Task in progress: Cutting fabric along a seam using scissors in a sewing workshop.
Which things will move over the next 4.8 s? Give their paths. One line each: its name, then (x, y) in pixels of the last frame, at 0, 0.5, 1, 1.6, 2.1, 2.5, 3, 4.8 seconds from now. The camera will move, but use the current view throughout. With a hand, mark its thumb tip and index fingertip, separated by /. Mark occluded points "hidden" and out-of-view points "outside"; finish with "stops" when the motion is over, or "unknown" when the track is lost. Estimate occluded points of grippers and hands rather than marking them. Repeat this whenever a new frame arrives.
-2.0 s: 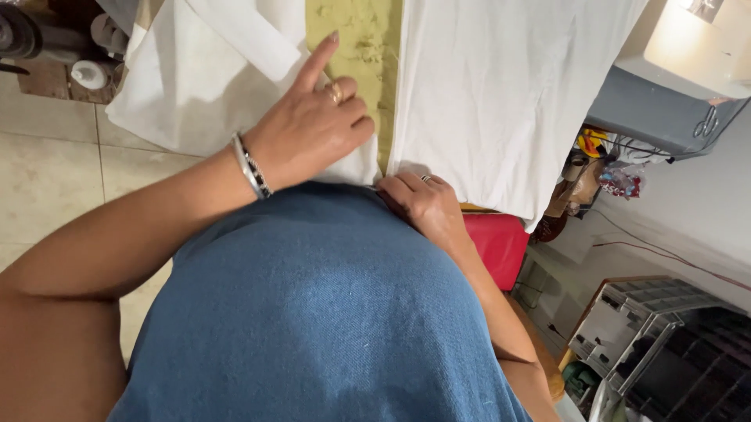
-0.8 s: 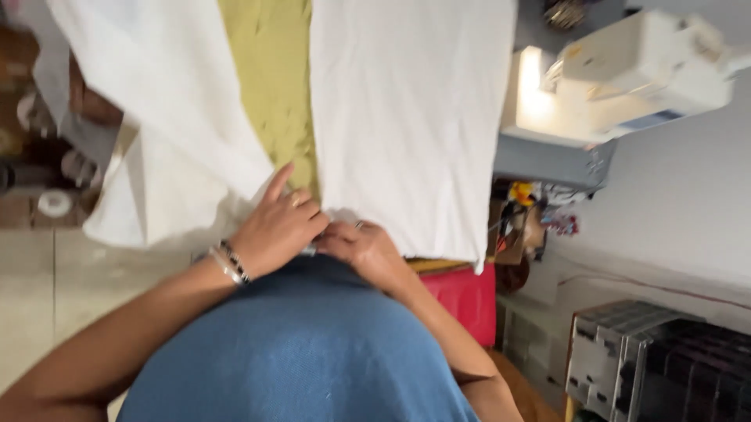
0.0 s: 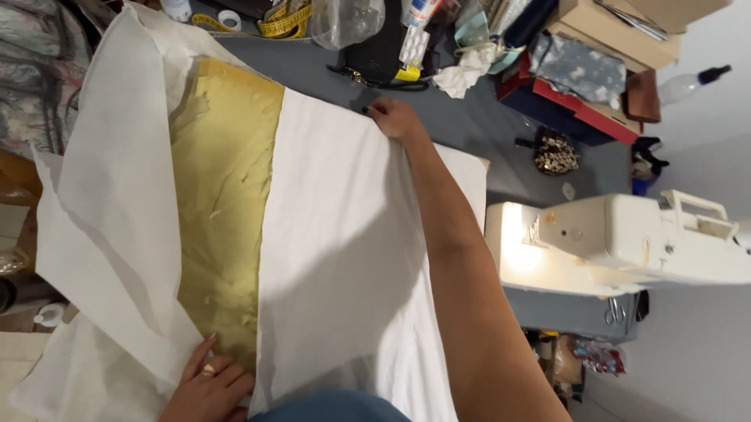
white fabric cover on yellow board: (346, 252) (351, 244) (354, 238) (364, 226) (371, 258) (359, 281) (347, 294) (372, 270)
sheer white fabric sheet: (111, 223) (109, 206) (112, 272) (155, 295) (163, 328) (157, 335) (159, 322) (147, 356)
left hand: (242, 401)/(245, 388) (239, 372)/(242, 386) (228, 407)/(236, 381) (262, 357)/(261, 356) (262, 357)/(220, 374) (274, 395)/(240, 381) (250, 397)/(224, 397) (239, 314)/(248, 327)
right hand: (368, 107)/(372, 109) (356, 116)/(358, 127) (488, 158)/(486, 154) (437, 306)/(461, 278) outside/(372, 413) (467, 413)/(469, 398) (475, 391)/(468, 391) (594, 364)/(598, 370)

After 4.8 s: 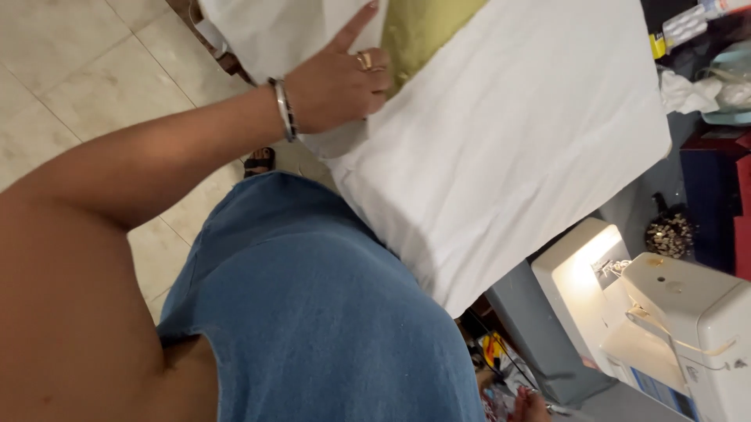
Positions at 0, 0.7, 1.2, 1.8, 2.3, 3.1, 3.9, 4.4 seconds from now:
metal scissors: hidden (347, 171) (377, 186) (367, 103) (411, 74) (361, 105) (343, 161) (340, 169)
white fabric cover on yellow board: (505, 141) (466, 95) (462, 105) (475, 99) (473, 98) (462, 106) (466, 108) (475, 109)
sheer white fabric sheet: (287, 29) (310, 62) (323, 88) (319, 78) (322, 81) (309, 82) (313, 86) (314, 90)
left hand: (372, 74)/(366, 93) (303, 169)/(306, 168) (343, 176)/(337, 183) (345, 188)/(339, 187) (333, 176)/(330, 177) (338, 180)/(329, 185) (315, 164)/(313, 167) (312, 159)/(309, 167)
right hand: (532, 391)/(528, 398) (344, 172)/(341, 158) (353, 185)/(359, 176) (310, 127)/(325, 130) (338, 106)/(361, 113) (305, 141)/(324, 134) (333, 171)/(335, 154) (338, 176)/(340, 155)

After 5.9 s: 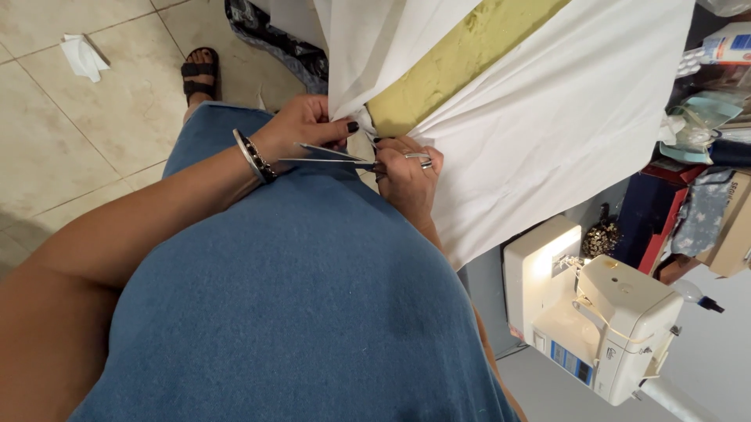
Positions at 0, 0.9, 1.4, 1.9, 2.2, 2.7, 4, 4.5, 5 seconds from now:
metal scissors: (358, 162) (489, 241) (489, 253) (507, 270) (591, 230) (445, 107) (440, 178) (383, 217) (395, 220)
white fabric cover on yellow board: (557, 117) (628, 197) (646, 198) (616, 183) (597, 170) (519, 182) (484, 206) (471, 209) (483, 207)
sheer white fabric sheet: (381, 41) (484, 27) outside outside outside outside outside outside outside
left hand: (358, 126)/(346, 134) (514, 188)/(494, 181) (530, 185)/(506, 170) (517, 172)/(499, 167) (492, 180)/(474, 170) (416, 159)/(407, 149) (417, 155)/(407, 173) (405, 144)/(396, 175) (407, 156)/(410, 152)
right hand: (384, 144)/(378, 156) (504, 232)/(508, 230) (520, 273)/(500, 237) (464, 302)/(497, 294) (526, 209)/(532, 224) (418, 151)/(446, 139) (420, 196)/(440, 201) (366, 250)/(388, 251) (375, 255)/(403, 267)

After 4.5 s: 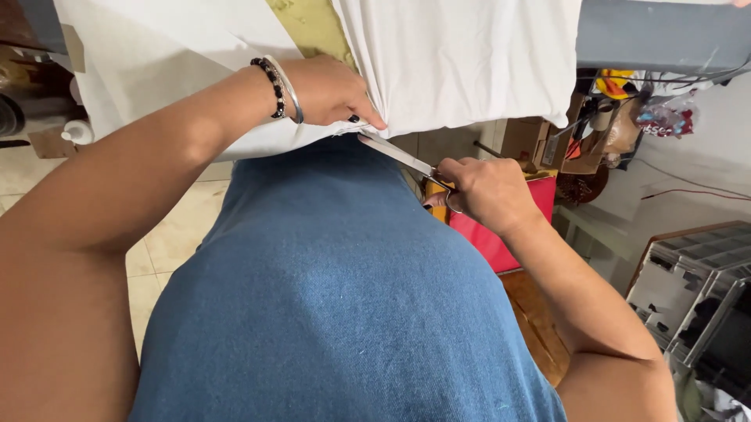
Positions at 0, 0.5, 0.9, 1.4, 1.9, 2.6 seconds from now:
metal scissors: (413, 163) (421, 156) (352, 64) (377, 106) (367, 98) (366, 94)
white fabric cover on yellow board: (464, 56) (461, 53) (463, 38) (465, 25) (473, 11) (488, 7)
sheer white fabric sheet: (158, 53) (169, 71) (176, 87) (182, 85) (211, 108) (250, 126)
left hand: (354, 110)/(382, 130) (361, 123)/(359, 118) (359, 134)/(344, 138) (352, 116)/(345, 124) (344, 153)/(341, 159) (350, 133)/(361, 138)
right hand: (430, 198)/(448, 175) (439, 195)/(470, 173) (351, 125)/(378, 107) (381, 126)/(388, 117) (380, 119)/(383, 115) (382, 119)/(382, 108)

